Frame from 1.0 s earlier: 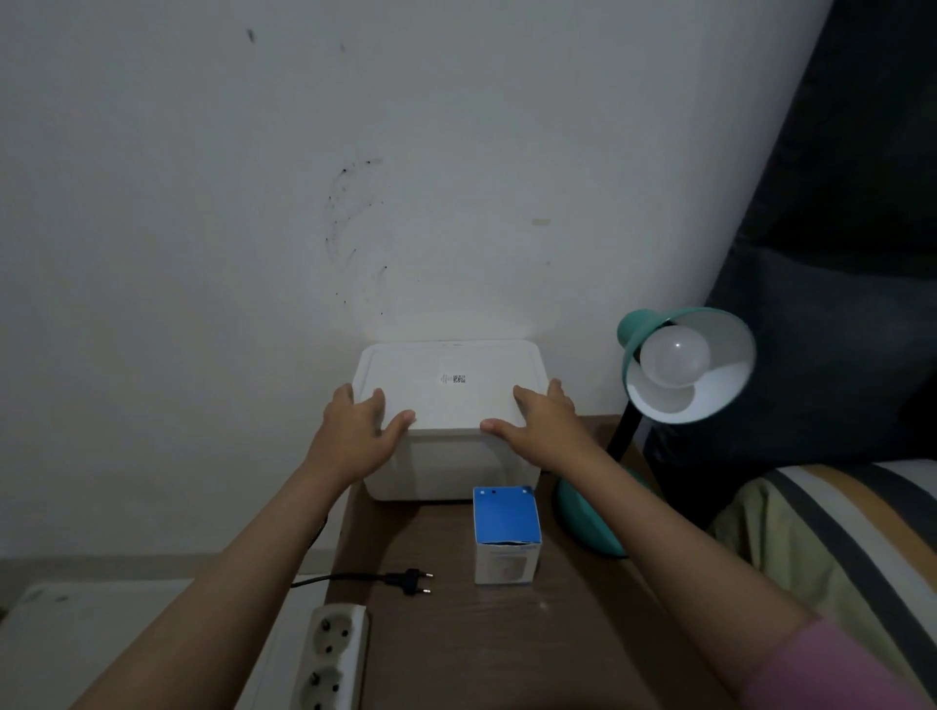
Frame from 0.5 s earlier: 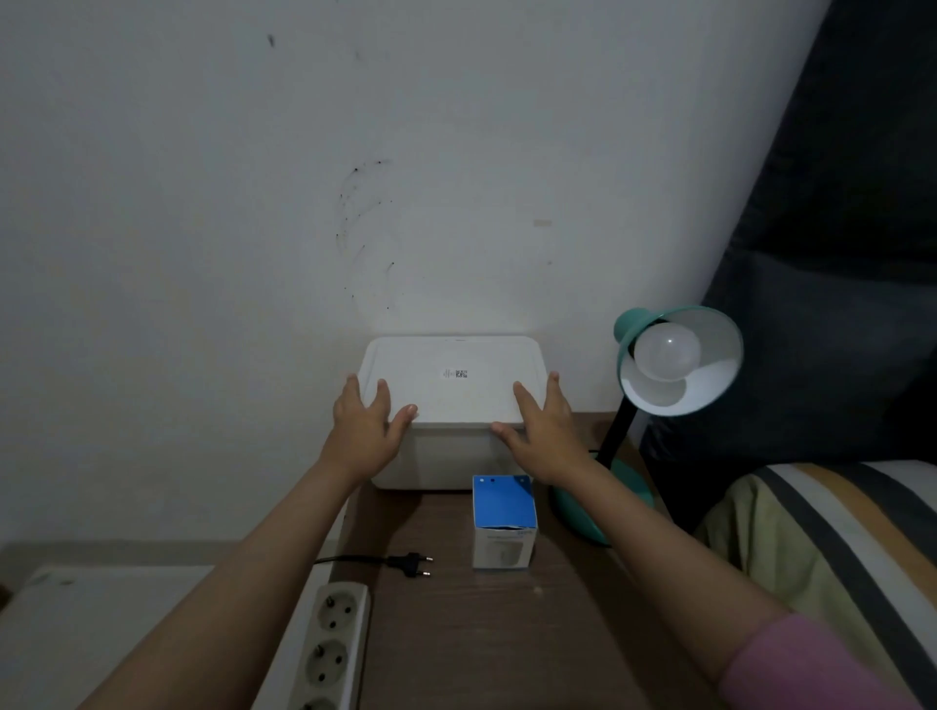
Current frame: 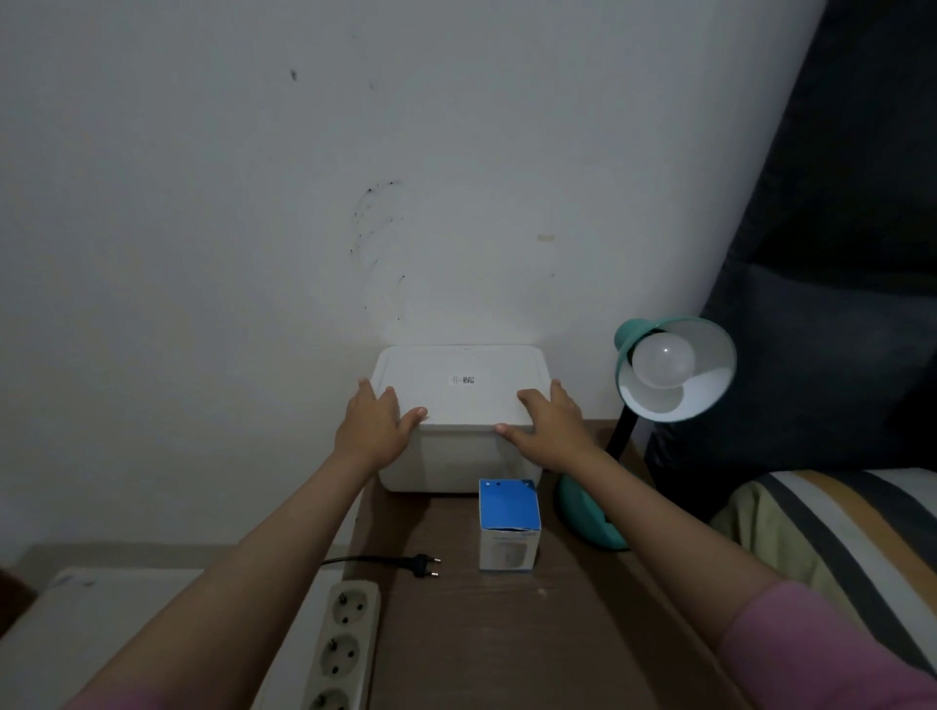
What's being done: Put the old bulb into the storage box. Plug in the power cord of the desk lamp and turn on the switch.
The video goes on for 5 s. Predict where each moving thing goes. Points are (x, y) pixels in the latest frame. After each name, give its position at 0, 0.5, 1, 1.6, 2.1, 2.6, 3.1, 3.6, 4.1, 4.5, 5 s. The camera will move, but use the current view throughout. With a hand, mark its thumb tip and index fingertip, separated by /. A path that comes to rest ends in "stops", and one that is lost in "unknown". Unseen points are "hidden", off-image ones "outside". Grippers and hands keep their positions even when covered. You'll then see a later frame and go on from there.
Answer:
black power plug with cord: (419, 565) (419, 565) (412, 567) (426, 601) (372, 575) (352, 602) stops
left hand: (422, 407)/(392, 400) (377, 567)/(331, 515) outside/(322, 696) outside/(307, 677) outside/(312, 685) outside/(310, 680) outside/(308, 677) outside/(315, 680) (575, 684)/(556, 631) (612, 563)/(590, 514) (604, 552)/(583, 507)
right hand: (497, 424)/(522, 393) (443, 502)/(434, 479) (416, 579)/(408, 569) (420, 619)/(427, 609) (367, 576)/(374, 557) (351, 605)/(350, 591) (345, 608)/(348, 597) (371, 633)/(370, 608) (619, 607)/(611, 596) (620, 535)/(619, 512) (618, 533)/(614, 518)

